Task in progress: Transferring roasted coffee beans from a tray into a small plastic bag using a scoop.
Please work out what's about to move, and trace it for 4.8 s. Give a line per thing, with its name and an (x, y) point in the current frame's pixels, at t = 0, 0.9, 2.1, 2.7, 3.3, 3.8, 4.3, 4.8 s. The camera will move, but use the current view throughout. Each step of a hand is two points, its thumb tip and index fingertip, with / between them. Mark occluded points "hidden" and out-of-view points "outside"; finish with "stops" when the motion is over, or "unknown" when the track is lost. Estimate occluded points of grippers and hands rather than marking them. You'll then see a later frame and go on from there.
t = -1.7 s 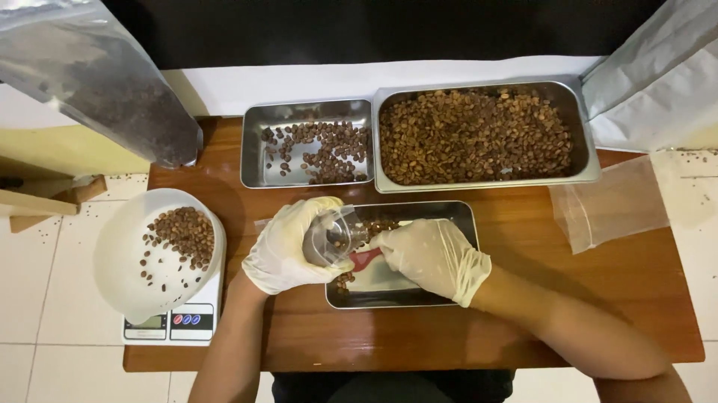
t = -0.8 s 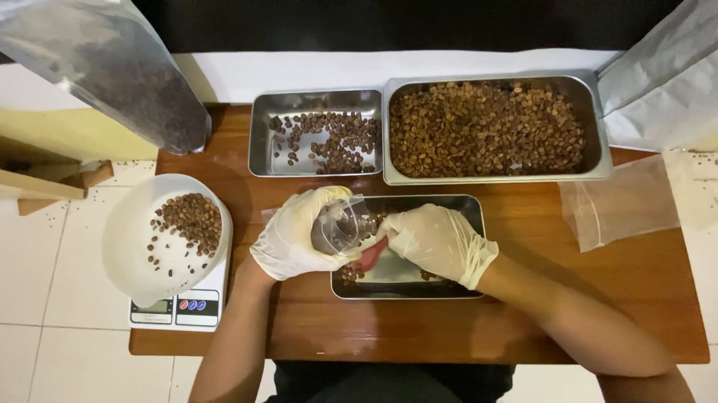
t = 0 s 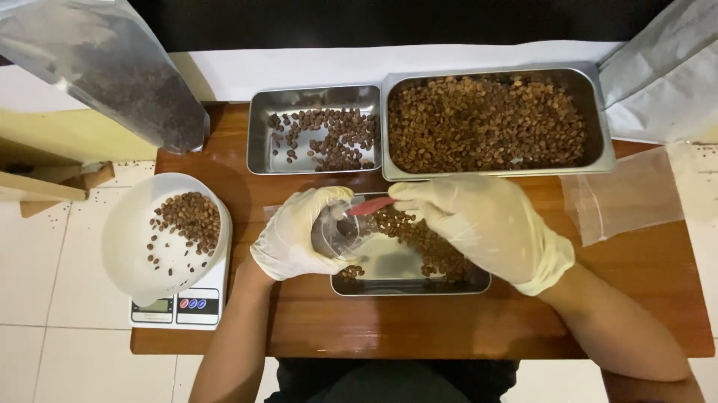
red plastic scoop: (369, 207) (353, 237) (369, 261) (399, 244) (404, 242) (393, 263) (384, 262) (374, 238)
left hand: (355, 271)/(356, 199) (346, 283)/(333, 197) (365, 264)/(358, 193) (363, 265)/(359, 196) (365, 265)/(359, 201) (362, 264)/(357, 199) (363, 275)/(360, 206) (360, 287)/(358, 215)
right hand: (409, 197)/(401, 199) (373, 221)/(353, 225) (375, 238)/(377, 243) (420, 219)/(429, 222) (419, 216)/(433, 221) (404, 240)/(419, 240) (399, 240)/(413, 240) (417, 218)/(400, 221)

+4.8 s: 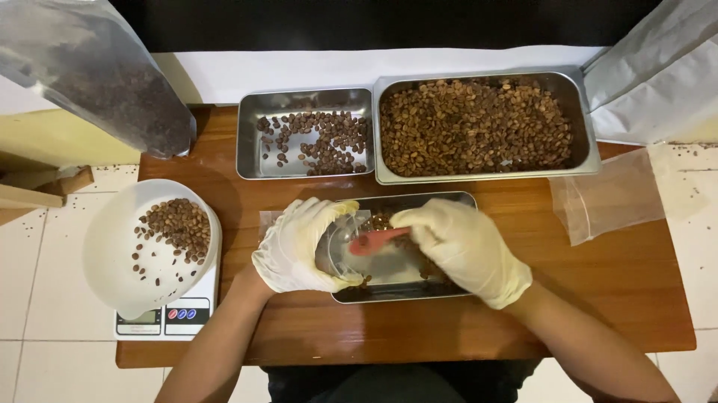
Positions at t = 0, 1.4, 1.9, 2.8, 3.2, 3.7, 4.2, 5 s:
red plastic scoop: (371, 242) (369, 271) (395, 263) (423, 264) (377, 243) (370, 248) (374, 225) (375, 265)
right hand: (414, 222)/(397, 224) (395, 248)/(396, 254) (429, 224)/(414, 234) (440, 227)/(427, 243) (403, 234)/(402, 236) (403, 242)/(393, 239) (406, 229)/(395, 226) (404, 252)/(394, 255)

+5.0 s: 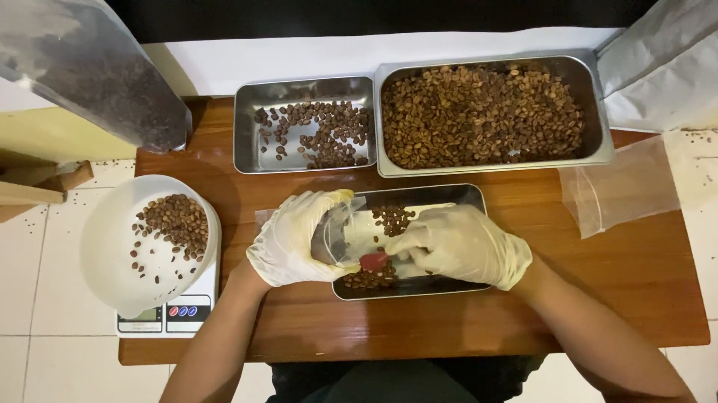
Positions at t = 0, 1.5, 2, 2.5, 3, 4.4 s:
red plastic scoop: (376, 261) (381, 256) (381, 256) (391, 228) (398, 226) (374, 261)
right hand: (405, 247)/(395, 251) (403, 238)/(404, 241) (408, 235)/(409, 242) (435, 205)/(415, 200) (443, 198)/(425, 202) (399, 246)/(386, 254)

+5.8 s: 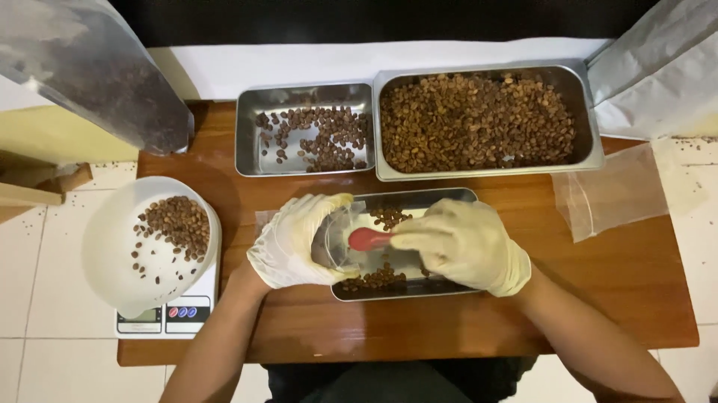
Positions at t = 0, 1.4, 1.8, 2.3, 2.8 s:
red plastic scoop: (368, 240) (384, 261) (383, 260) (380, 233) (407, 238)
right hand: (424, 226)/(391, 238) (405, 236)/(406, 242) (405, 234)/(405, 240) (427, 216)/(408, 218) (447, 199)/(416, 210)

